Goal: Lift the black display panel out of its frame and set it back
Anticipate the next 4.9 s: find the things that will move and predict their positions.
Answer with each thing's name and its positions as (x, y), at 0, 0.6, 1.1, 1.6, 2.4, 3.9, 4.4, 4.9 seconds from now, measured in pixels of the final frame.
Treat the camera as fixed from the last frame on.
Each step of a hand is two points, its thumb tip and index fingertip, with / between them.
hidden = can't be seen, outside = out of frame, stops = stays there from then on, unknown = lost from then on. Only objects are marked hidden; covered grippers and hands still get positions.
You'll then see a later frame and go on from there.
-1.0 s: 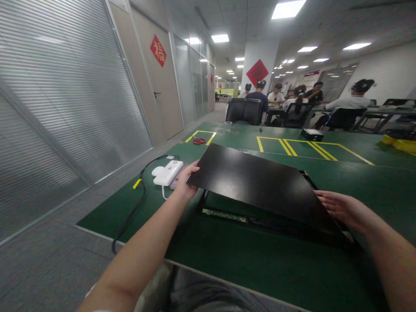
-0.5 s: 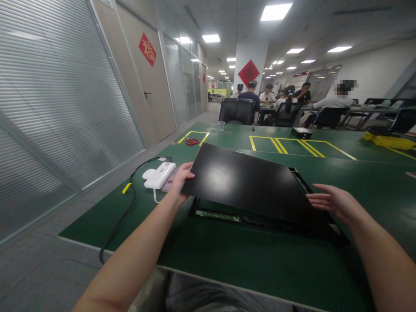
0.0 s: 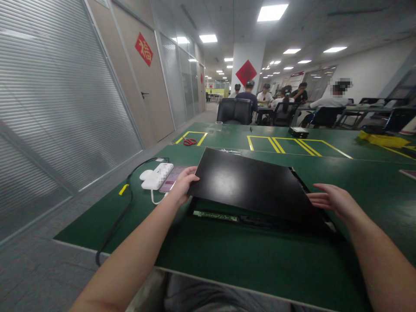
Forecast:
left hand: (199, 180)/(198, 169) (204, 183)/(203, 173) (206, 187)/(207, 177) (208, 186)/(207, 178) (206, 192)/(205, 185) (201, 188)/(201, 181) (196, 187)/(200, 185) (200, 185)/(205, 182)

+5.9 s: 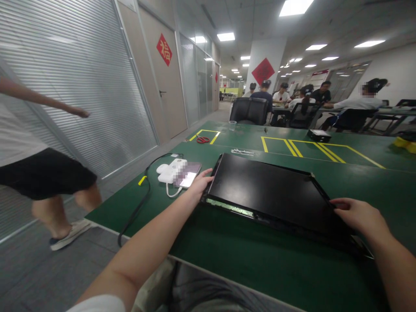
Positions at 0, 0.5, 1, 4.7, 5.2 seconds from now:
black display panel: (270, 188) (270, 188) (270, 187) hidden (309, 179)
left hand: (217, 178)/(212, 170) (221, 175)/(221, 173) (224, 179)/(222, 172) (212, 184)/(218, 178) (218, 175)/(216, 172)

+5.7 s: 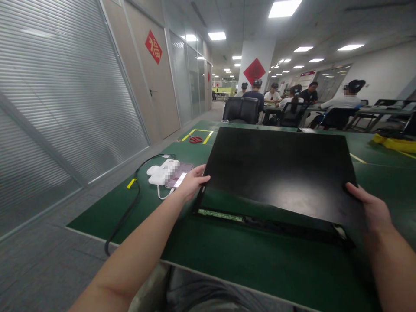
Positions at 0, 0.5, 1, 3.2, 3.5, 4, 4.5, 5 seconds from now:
black display panel: (281, 171) (273, 167) (267, 178) (263, 188) stops
left hand: (213, 179)/(212, 167) (215, 182)/(208, 168) (214, 189)/(207, 170) (217, 193)/(211, 178) stops

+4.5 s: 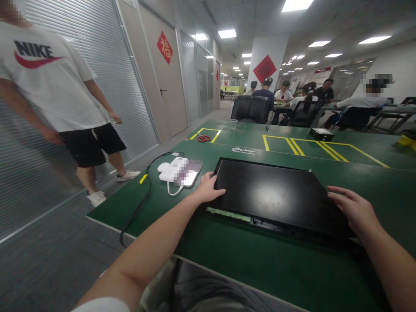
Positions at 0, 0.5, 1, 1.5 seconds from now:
right hand: (327, 194)/(326, 188) (316, 198)/(314, 191) (309, 202)/(308, 197) unknown

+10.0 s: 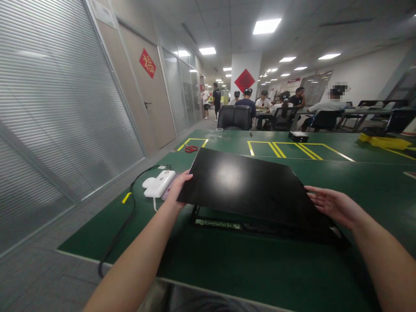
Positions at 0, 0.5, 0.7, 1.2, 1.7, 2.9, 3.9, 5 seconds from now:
black display panel: (246, 185) (249, 188) (245, 186) (253, 191) (256, 194) (257, 194) stops
left hand: (194, 177)/(200, 168) (200, 179)/(203, 172) (197, 176)/(200, 169) (203, 181)/(205, 174) (206, 182)/(208, 178) (209, 183)/(210, 181) (207, 192)/(207, 189) (201, 194)/(200, 180)
right hand: (313, 192)/(306, 188) (312, 191)/(311, 189) (310, 190)/(308, 188) (316, 191)/(312, 189) (315, 192)/(313, 191) (309, 195)/(309, 197) (308, 197)/(308, 198) (317, 194)/(314, 196)

